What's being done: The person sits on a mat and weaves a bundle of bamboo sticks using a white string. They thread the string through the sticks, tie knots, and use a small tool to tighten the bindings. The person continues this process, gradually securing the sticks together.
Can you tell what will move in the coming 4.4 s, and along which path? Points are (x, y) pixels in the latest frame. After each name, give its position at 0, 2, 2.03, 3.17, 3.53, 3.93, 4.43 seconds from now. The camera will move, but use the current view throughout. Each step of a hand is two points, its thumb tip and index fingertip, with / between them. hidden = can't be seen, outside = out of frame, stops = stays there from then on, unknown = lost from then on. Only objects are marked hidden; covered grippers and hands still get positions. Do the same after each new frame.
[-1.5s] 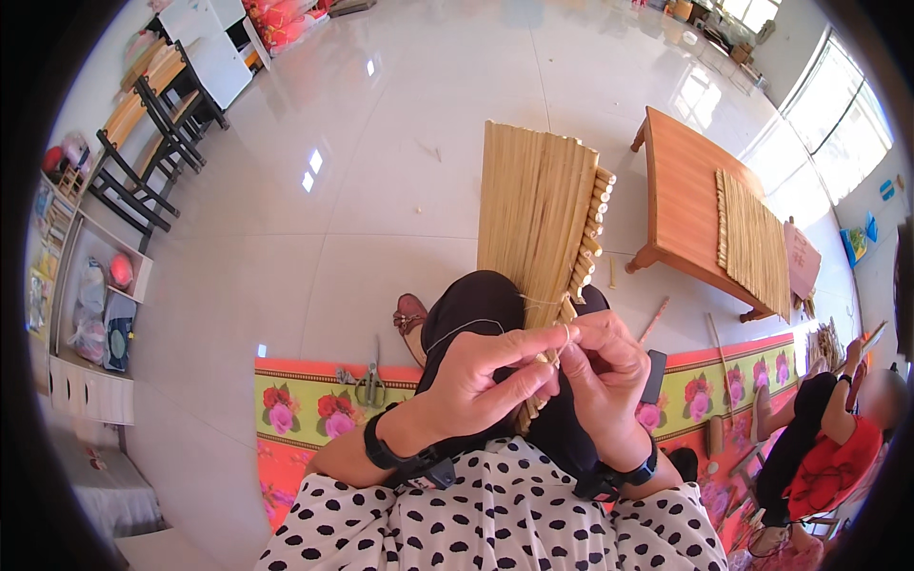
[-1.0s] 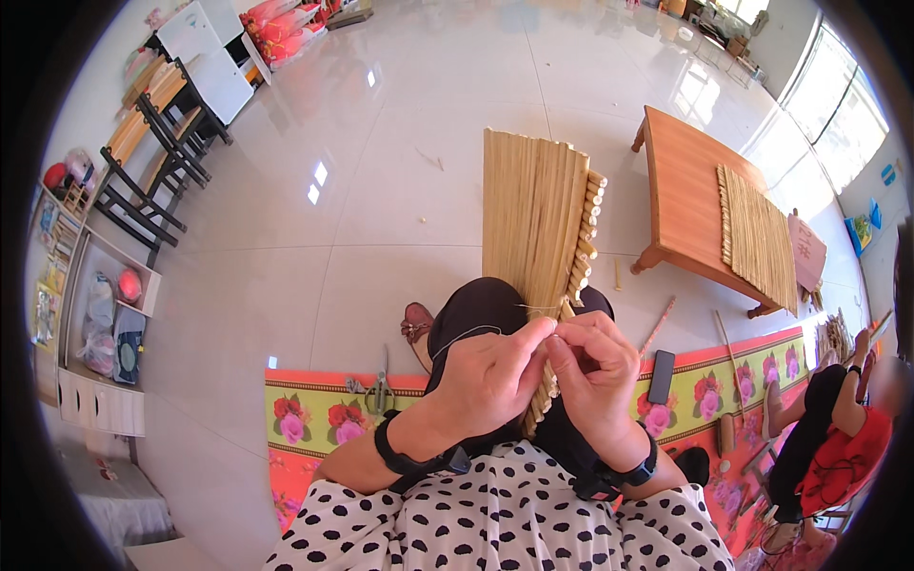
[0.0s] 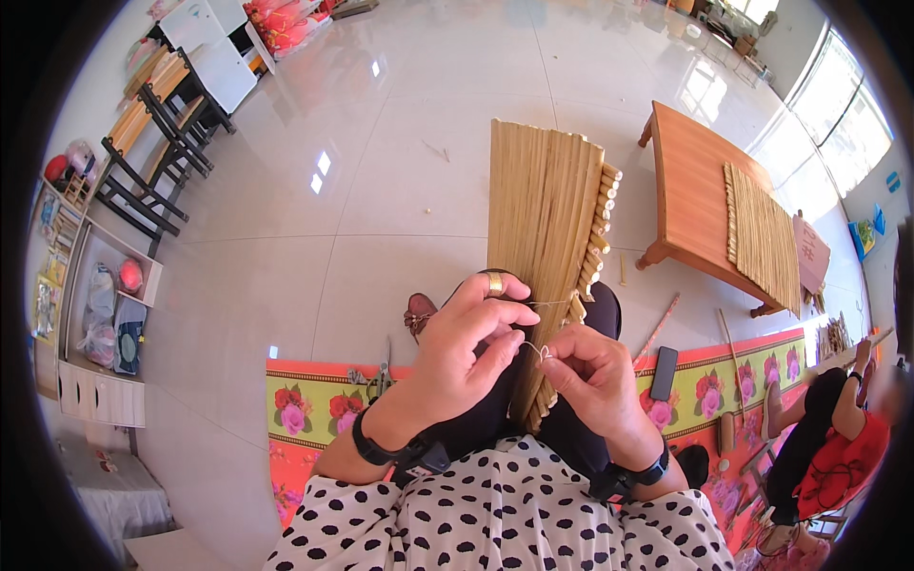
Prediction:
white string: (541, 351) (536, 339) (536, 339) (540, 309) (531, 307) (544, 318) (542, 330)
left hand: (522, 335)/(529, 323) (521, 331)/(520, 333) (522, 332)/(522, 332) (532, 322)/(533, 327) (519, 316)/(520, 319) (531, 331)/(532, 329) (535, 333)/(531, 335)
right hand: (540, 363)/(545, 366) (533, 347)/(545, 337) (531, 348)/(543, 340) (575, 319)/(569, 294) (571, 307)/(565, 293) (552, 329)/(555, 313) (550, 338)/(551, 334)

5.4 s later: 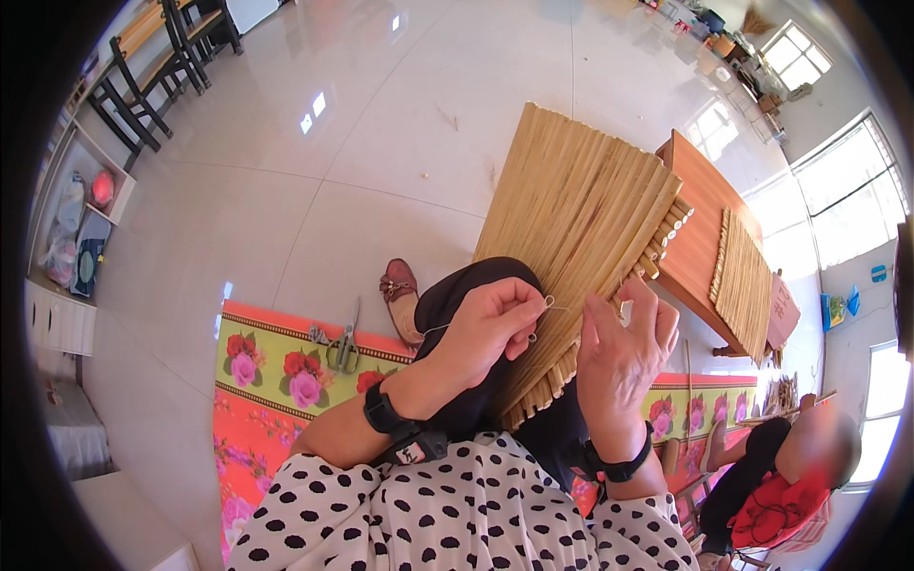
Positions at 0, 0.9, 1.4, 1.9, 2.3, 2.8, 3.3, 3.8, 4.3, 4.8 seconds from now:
white string: (551, 303) (561, 306) (575, 308) (583, 311) (582, 314) (579, 336) (449, 324) (483, 321) (517, 317) (514, 324)
left hand: (540, 299)/(541, 308) (546, 305)/(550, 314) (563, 306)/(563, 320) (573, 312)/(569, 324) (575, 320)/(573, 328) (562, 332)/(559, 326) (561, 313)/(558, 307) (556, 314)/(552, 307) (517, 324)/(515, 315) (500, 327)/(497, 327)
right hand: (592, 318)/(597, 301) (589, 327)/(594, 314) (586, 321)/(591, 314) (591, 323)/(601, 304) (587, 325)/(599, 309) (588, 347)/(596, 341) stops

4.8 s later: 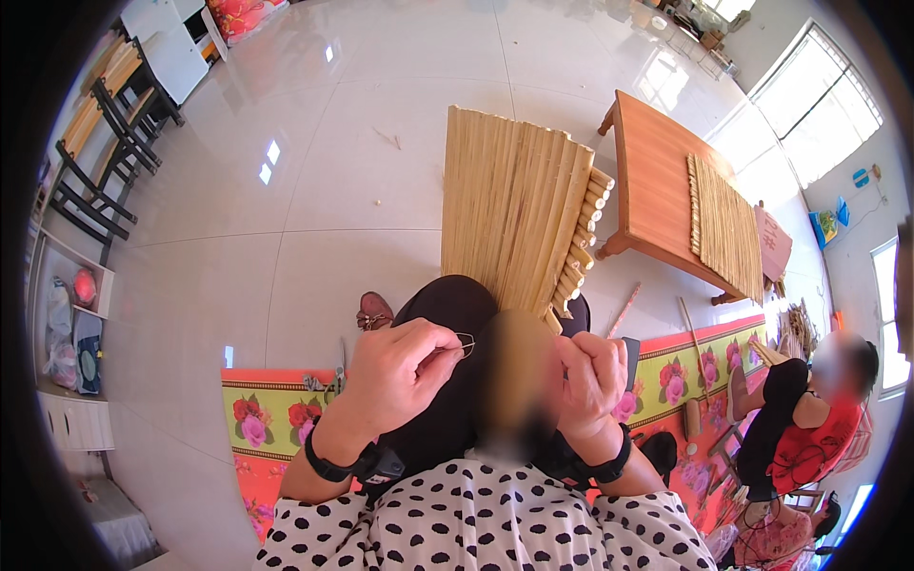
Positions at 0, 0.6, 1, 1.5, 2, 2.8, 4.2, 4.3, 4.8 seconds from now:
white string: (467, 343) (494, 320) (494, 317) (472, 320) (483, 313) (525, 319) (523, 307) stops
left hand: (455, 349)/(449, 351) (453, 320)/(447, 318) (447, 310)/(442, 309) (455, 318)/(458, 311) (468, 312)/(473, 308) (501, 315)/(499, 321) (490, 292)/(499, 305) stops

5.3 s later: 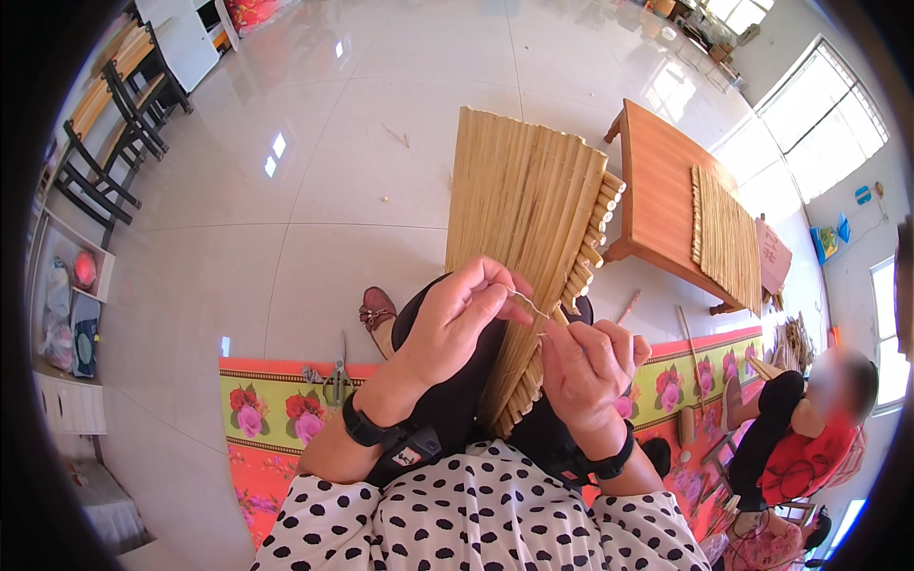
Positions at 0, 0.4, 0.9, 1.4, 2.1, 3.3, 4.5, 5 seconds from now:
white string: (530, 304) (532, 311) (539, 315) (508, 315) (524, 322) (492, 316) (486, 346) (482, 351)
green-handled scissors: (340, 374) (340, 374) (340, 374) (340, 374) (340, 374) (340, 374) (336, 337) (433, 368)
left hand: (500, 282)/(510, 294) (510, 255)/(515, 265) (525, 248)/(530, 260) (482, 301)/(486, 303) (513, 335)/(500, 333) (295, 324)/(287, 313) (350, 358)/(345, 347) (440, 451)/(448, 401)
right hand: (549, 339)/(553, 328) (548, 346)/(548, 334) (551, 351)/(551, 339) (578, 350)/(586, 337) (541, 337)/(562, 322) (595, 344)/(597, 338) (533, 353)/(520, 326) (549, 362)/(542, 349)

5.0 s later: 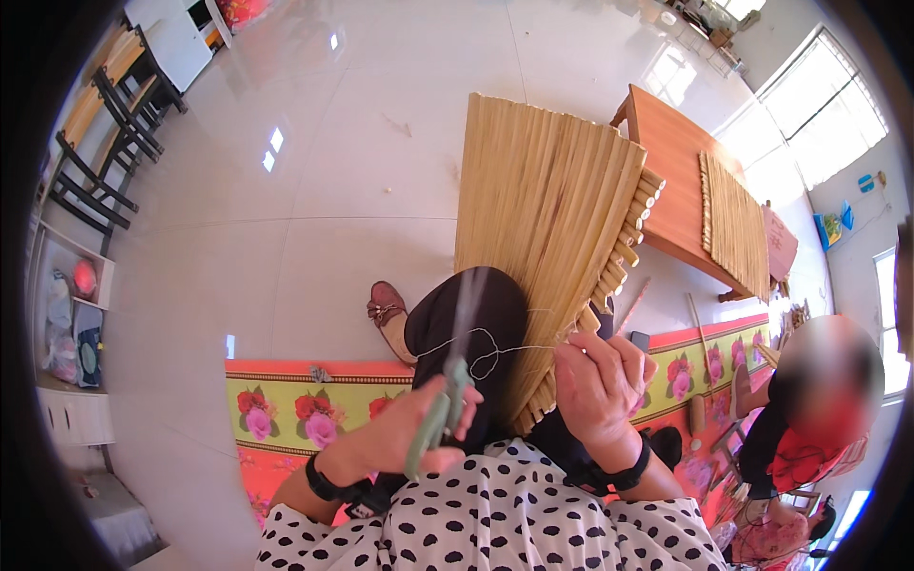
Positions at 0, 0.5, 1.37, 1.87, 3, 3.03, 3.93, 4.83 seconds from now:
white string: (503, 350) (504, 355) (502, 353) (504, 339) (509, 338) stops
green-handled scissors: (456, 371) (485, 411) (490, 397) (488, 387) (504, 417) (505, 416) (514, 403) (522, 399)
left hand: (462, 454)/(468, 402) (460, 475)/(466, 436) (473, 460)/(467, 420) (472, 450)/(473, 404) (464, 487)/(490, 459) (466, 487)/(492, 459) (486, 468)/(502, 441) (495, 466)/(507, 428)
right hand: (571, 359)/(566, 347) (566, 366)/(564, 354) (558, 366)/(560, 358) (579, 357)/(586, 347) (599, 341)/(602, 338) (601, 340)/(603, 341) (592, 340)/(597, 334) (602, 346)/(602, 338)

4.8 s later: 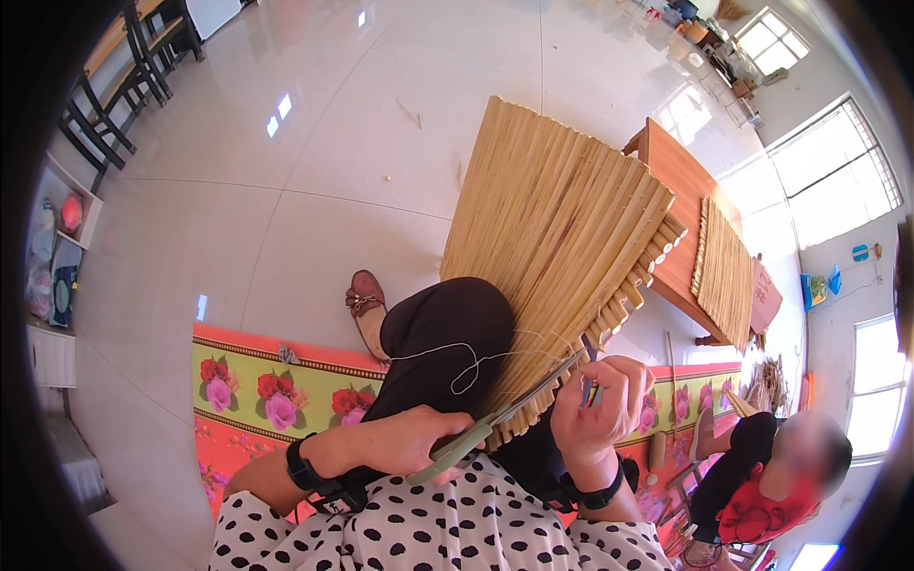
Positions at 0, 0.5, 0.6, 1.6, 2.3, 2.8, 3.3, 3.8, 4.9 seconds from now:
green-handled scissors: (496, 418) (497, 419) (498, 418) (448, 377) (456, 391) (482, 402) (480, 401) (484, 419) (493, 423)
left hand: (459, 482)/(475, 444) (461, 480)/(480, 444) (461, 480)/(480, 444) (437, 463)/(450, 422) (442, 469)/(455, 427) (451, 479)/(469, 436) (449, 478)/(467, 434) (445, 494)/(472, 461) (451, 496)/(479, 465)
right hand: (585, 378)/(588, 370) (586, 378)/(588, 374) (586, 377)/(589, 374) (561, 355)/(554, 336) (575, 333)/(574, 324) (579, 338)/(587, 326) (580, 338)/(582, 329) (586, 348)/(596, 341) (597, 344)/(605, 343)

